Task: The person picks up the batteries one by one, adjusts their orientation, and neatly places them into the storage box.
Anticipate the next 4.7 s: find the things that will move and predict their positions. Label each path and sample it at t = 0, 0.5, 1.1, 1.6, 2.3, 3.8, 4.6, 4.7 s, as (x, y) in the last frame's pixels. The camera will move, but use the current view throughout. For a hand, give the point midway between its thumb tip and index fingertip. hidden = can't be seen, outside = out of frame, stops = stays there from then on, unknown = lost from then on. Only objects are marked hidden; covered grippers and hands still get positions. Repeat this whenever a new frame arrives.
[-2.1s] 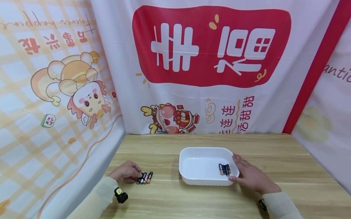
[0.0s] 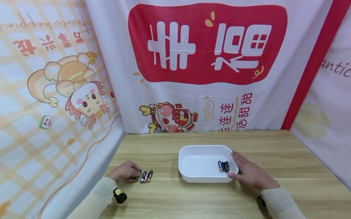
black battery: (138, 176) (139, 174) (141, 171) (144, 169) (149, 166) (170, 161) (178, 160) (179, 159)
left hand: (137, 174) (139, 171) (140, 168) (143, 166) (147, 162) (168, 157) (177, 156) (178, 156)

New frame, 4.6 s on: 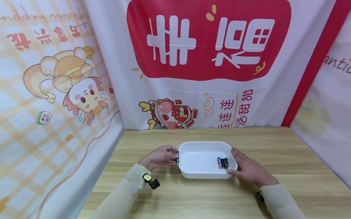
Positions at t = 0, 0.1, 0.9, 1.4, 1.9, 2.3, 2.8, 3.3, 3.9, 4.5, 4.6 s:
black battery: (178, 158) (179, 157) (192, 155) (199, 155) (207, 156) (210, 156) (212, 158) (213, 161) (215, 162) stops
left hand: (176, 154) (177, 153) (190, 151) (197, 152) (205, 152) (208, 153) (211, 157) (211, 160) stops

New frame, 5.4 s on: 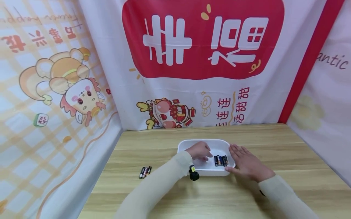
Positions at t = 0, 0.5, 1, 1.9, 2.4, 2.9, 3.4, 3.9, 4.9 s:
left hand: (208, 155) (194, 149) (170, 149) (135, 164) (133, 167) (137, 168) (139, 171) (140, 172) (138, 165)

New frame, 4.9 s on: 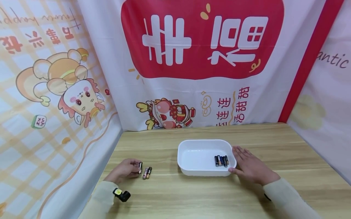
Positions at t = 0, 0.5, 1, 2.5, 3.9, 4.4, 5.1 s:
black and silver battery: (140, 167) (141, 162) (143, 160) (155, 154) (178, 147) (188, 147) (194, 147)
left hand: (138, 166) (139, 161) (141, 158) (152, 152) (175, 145) (185, 145) (191, 146)

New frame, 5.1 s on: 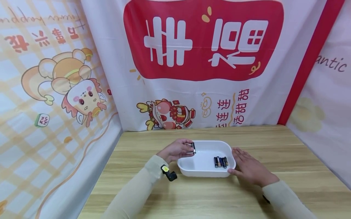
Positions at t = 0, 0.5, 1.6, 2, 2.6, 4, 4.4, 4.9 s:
black and silver battery: (194, 148) (200, 153) (207, 160) (208, 160) (213, 162) stops
left hand: (191, 146) (197, 151) (205, 160) (207, 160) (209, 163) (208, 160) (202, 155) (190, 150)

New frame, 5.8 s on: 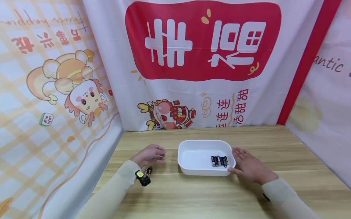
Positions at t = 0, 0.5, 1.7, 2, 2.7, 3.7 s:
red and black battery: (147, 172) (147, 172) (146, 172) (146, 172) (144, 170) (143, 162)
left hand: (163, 151) (153, 158) (144, 169) (144, 171) (142, 170) (142, 160)

